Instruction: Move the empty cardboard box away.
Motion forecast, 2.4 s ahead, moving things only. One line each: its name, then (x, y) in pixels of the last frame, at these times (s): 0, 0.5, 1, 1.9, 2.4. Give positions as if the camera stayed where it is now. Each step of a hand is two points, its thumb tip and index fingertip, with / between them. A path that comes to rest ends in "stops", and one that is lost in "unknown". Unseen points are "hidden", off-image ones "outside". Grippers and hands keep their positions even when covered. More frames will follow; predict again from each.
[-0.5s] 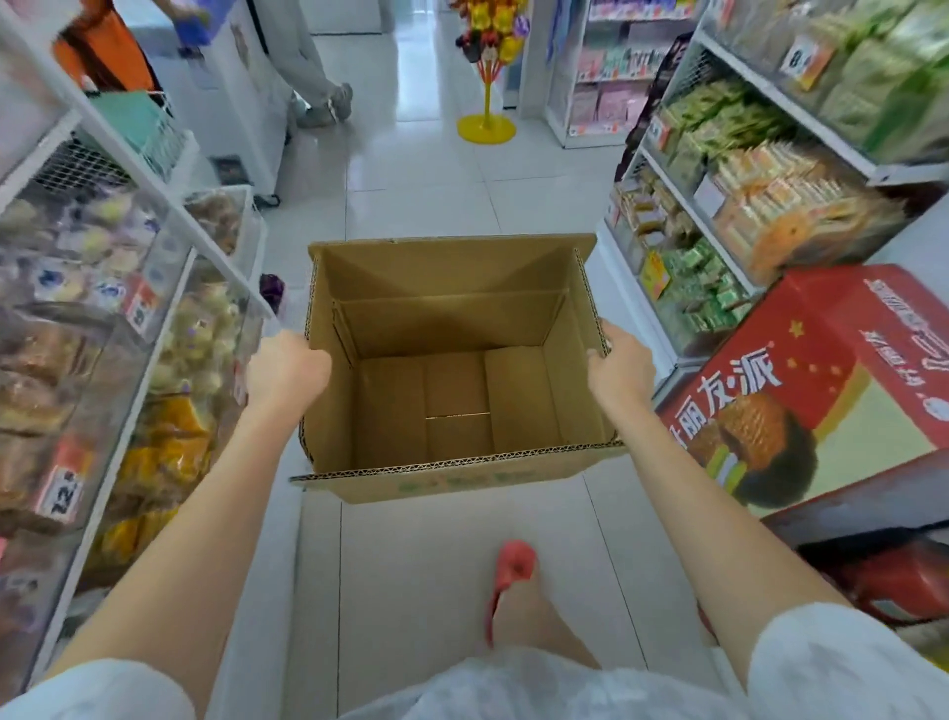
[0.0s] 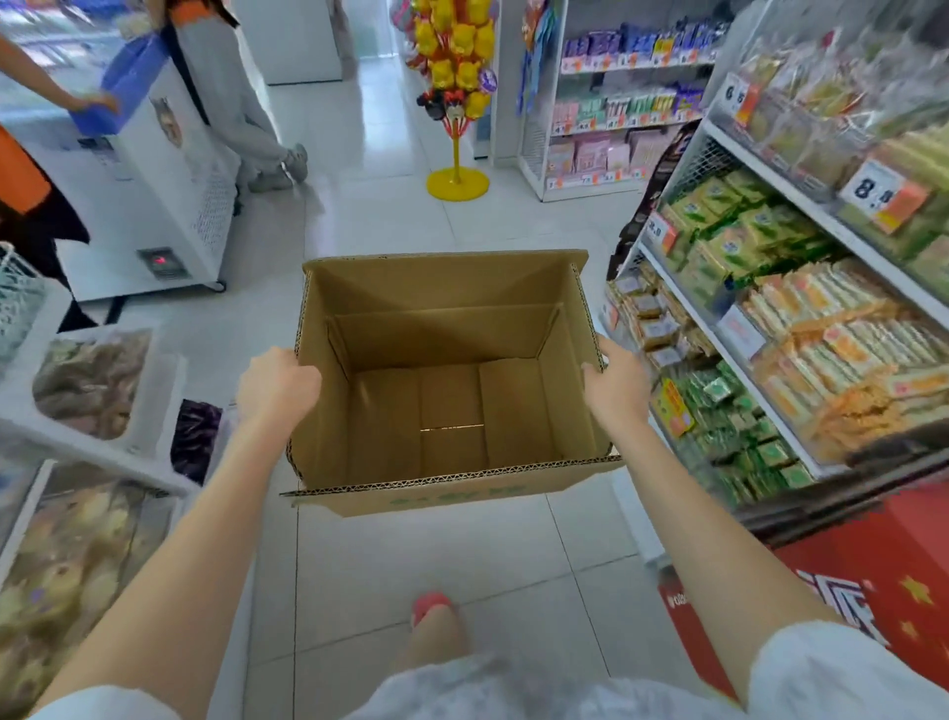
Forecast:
empty brown cardboard box: (451, 383) (478, 210) (516, 153) (602, 167) (610, 244)
left hand: (295, 382)/(296, 389) (390, 183)/(391, 189) (455, 131)/(453, 135) (570, 146)/(568, 150) (588, 219)/(584, 222)
right hand: (589, 362)/(598, 331) (568, 219)/(581, 205) (579, 165)/(583, 158) (638, 187)/(649, 185) (634, 268)/(642, 270)

